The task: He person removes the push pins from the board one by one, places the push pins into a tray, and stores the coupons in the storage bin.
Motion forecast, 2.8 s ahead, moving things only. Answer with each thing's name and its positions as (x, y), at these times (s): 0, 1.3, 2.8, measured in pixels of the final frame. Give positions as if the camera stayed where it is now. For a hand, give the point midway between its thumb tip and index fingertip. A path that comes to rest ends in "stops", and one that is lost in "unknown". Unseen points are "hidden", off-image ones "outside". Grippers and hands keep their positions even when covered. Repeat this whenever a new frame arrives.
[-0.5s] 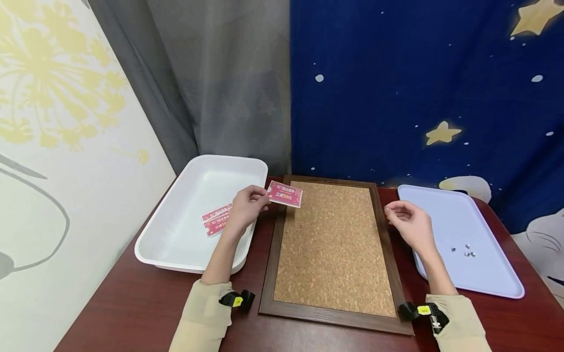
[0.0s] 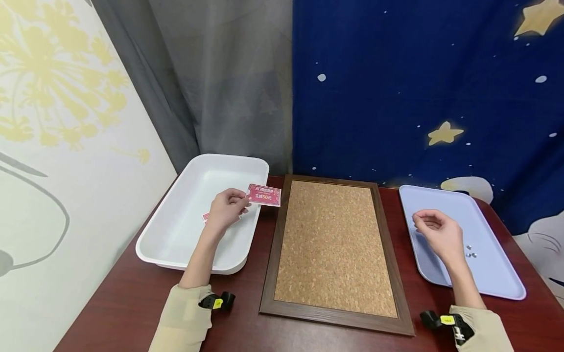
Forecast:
red coupon: (264, 195) (230, 210) (223, 217)
small metal push pin: (416, 230) (456, 245) (455, 248)
left hand: (241, 199) (207, 217) (201, 228)
right hand: (412, 217) (455, 238) (454, 242)

